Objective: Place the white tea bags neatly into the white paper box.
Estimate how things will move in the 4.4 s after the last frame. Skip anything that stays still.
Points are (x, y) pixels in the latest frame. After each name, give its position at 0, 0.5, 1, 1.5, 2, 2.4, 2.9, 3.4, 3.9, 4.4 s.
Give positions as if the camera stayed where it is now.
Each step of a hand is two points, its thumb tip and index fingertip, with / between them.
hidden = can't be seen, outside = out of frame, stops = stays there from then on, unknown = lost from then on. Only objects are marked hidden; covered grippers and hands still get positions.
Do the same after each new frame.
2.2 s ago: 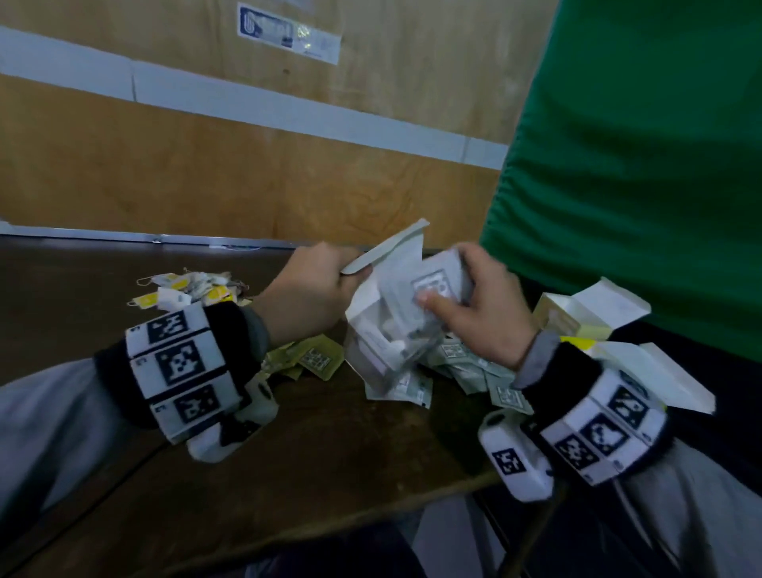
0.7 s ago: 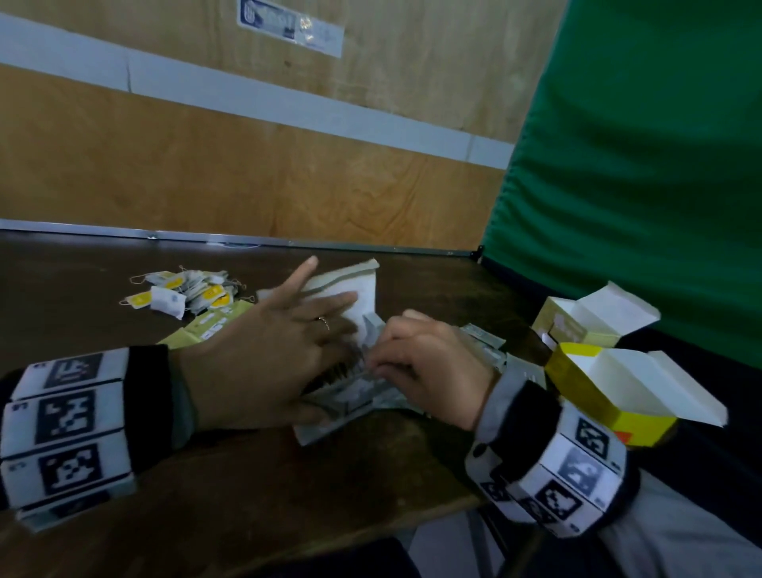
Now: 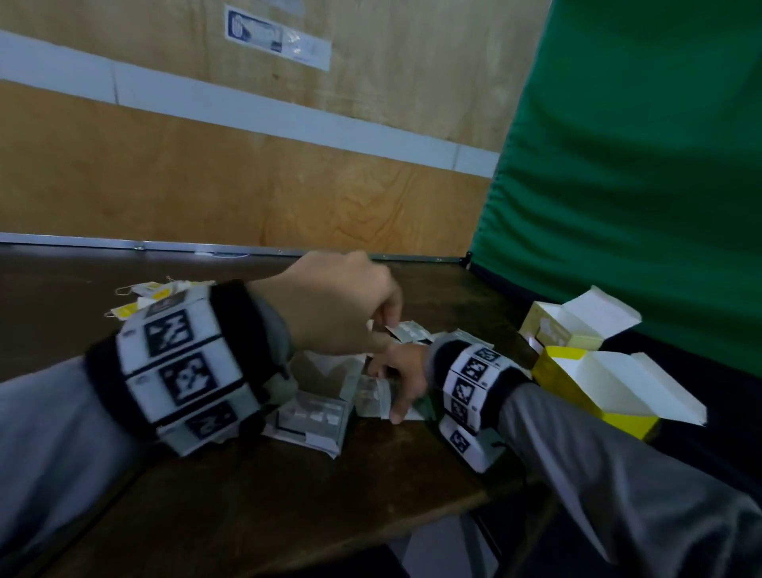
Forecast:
thick stack of white tea bags: (379, 396) (438, 326) (459, 315) (412, 260) (398, 256) (392, 251) (391, 270) (399, 267) (414, 249) (371, 252)
left hand: (402, 337)/(397, 323) (433, 277)/(413, 251) (459, 301)/(463, 307) (418, 259)/(425, 242) (401, 250)/(397, 208) (395, 245)/(393, 204) (407, 258)/(403, 219) (412, 269)/(419, 248) (450, 239)/(430, 208) (384, 239)/(370, 206)
right hand: (392, 419)/(370, 379) (437, 325)/(439, 313) (474, 288)/(469, 291) (449, 357)/(462, 332) (448, 364)/(442, 341) (472, 312)/(466, 307) (475, 299)/(482, 289) (436, 248)/(429, 259) (416, 306)/(415, 260) (409, 292)/(417, 276)

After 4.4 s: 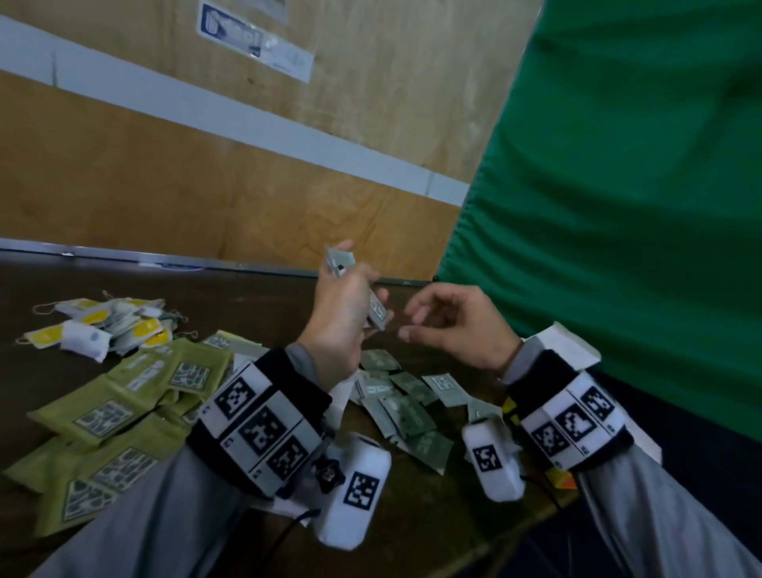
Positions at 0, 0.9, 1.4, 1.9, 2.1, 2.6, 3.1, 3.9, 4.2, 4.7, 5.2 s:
thick stack of white tea bags: (357, 288) (358, 282) (362, 290) (374, 290) (378, 285) (380, 286) (377, 270) (334, 272) (336, 273) (387, 300) (363, 283)
left hand: (373, 276)/(360, 239) (374, 268)/(369, 240) (376, 278)/(371, 247) (408, 268)/(407, 272) (401, 279)/(397, 267) (403, 279)/(395, 264) (393, 236)/(400, 246) (352, 268)/(361, 254) (352, 267)/(360, 256) (391, 264)/(402, 292) (385, 265)/(385, 261)
right hand: (396, 334)/(405, 317) (414, 376)/(403, 369) (446, 370)/(445, 362) (428, 280)/(442, 254) (401, 280)/(419, 254) (401, 301)/(413, 288) (396, 277)/(402, 298) (393, 407)/(382, 370) (405, 352)/(402, 344) (387, 291)/(386, 275) (387, 293)/(389, 264)

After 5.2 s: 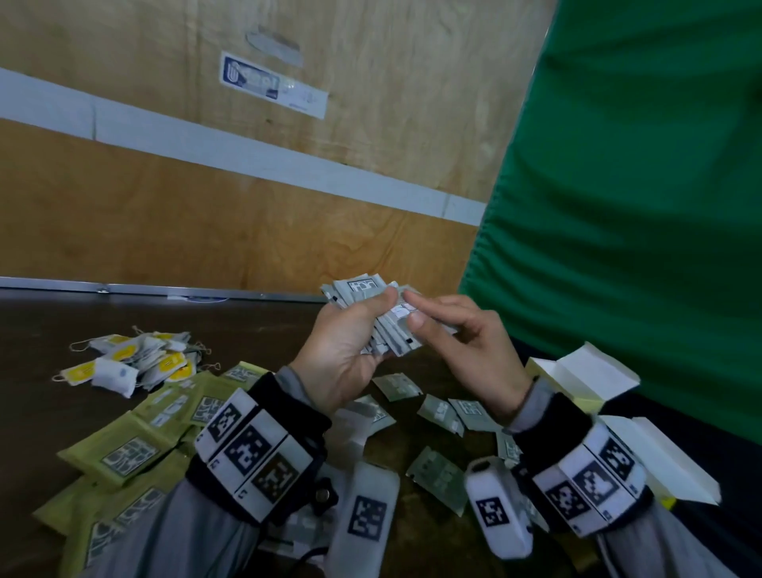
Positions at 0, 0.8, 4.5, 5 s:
thick stack of white tea bags: (379, 313) (374, 318) (418, 437) (422, 436)
left hand: (401, 295)/(401, 290) (375, 249)/(402, 287) unknown
right hand: (403, 324)/(405, 293) (378, 359)/(371, 312) (415, 452)/(415, 419) (422, 447)/(419, 413)

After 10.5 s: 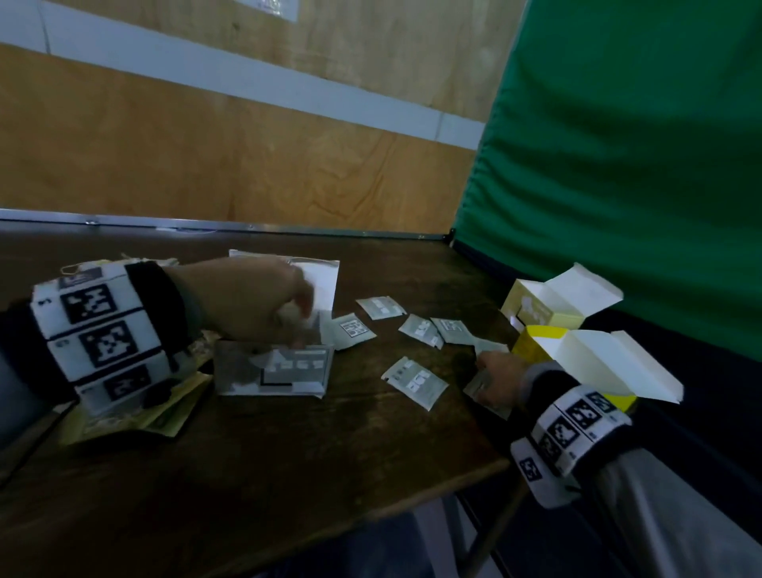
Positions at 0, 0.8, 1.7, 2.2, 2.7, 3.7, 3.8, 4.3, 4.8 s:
stack of white tea bags: (488, 391) (490, 401) (401, 237) (377, 215) (371, 228) (360, 226) (370, 224) (365, 212) (321, 189)
few white tea bag sachets: (436, 331) (436, 331) (436, 331) (417, 325) (419, 324) (402, 228) (404, 219) hidden hidden
left hand: (321, 344)/(322, 318) (449, 313)/(447, 293) (406, 232)/(399, 219) (385, 198)/(395, 200) (368, 211)/(386, 208) (363, 201)/(379, 192) (364, 178)/(385, 180) (379, 203)/(381, 187) (341, 184)/(338, 169)
right hand: (475, 394)/(477, 369) (471, 395)/(495, 376) (436, 242)/(426, 278) (401, 336)/(435, 318) (414, 328)/(425, 319) (405, 215)/(410, 214) (399, 205)/(403, 207) (385, 191)/(378, 174) (409, 385)/(411, 363)

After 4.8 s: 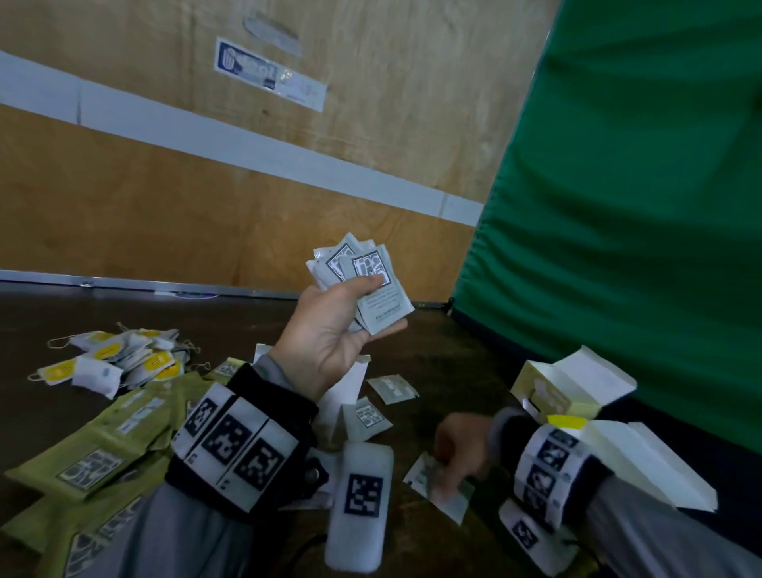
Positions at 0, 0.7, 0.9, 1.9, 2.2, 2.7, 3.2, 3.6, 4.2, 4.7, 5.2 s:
stack of white tea bags: (362, 284) (360, 315) (369, 318) (375, 305) (385, 303) (368, 292) (341, 291) (341, 307) (410, 342) (455, 354) (441, 387)
white tea bag sachet: (438, 487) (373, 423) (378, 408) (458, 284) hidden hidden hidden hidden hidden hidden hidden
white tea bag sachet: (392, 389) (392, 389) (392, 389) (392, 389) (392, 389) (392, 389) (393, 391) (379, 359) hidden hidden hidden
left hand: (384, 280)/(379, 264) (379, 295)/(382, 287) (380, 284)/(390, 296) (390, 301)/(387, 264) (409, 281)/(398, 266) (414, 276)/(391, 248) (367, 289)/(353, 246) (351, 241)/(352, 258) (430, 294)/(437, 304) (481, 380)/(492, 355) (434, 443)/(430, 310)
right hand: (438, 492)/(433, 460) (367, 443)/(352, 414) (381, 402)/(374, 390) (460, 278)/(457, 263) (399, 281)/(396, 292) (366, 248)/(367, 265) (382, 384)/(408, 368) (388, 352)/(385, 349) (396, 403)/(417, 336) (421, 403)/(450, 309) (437, 357)/(424, 378)

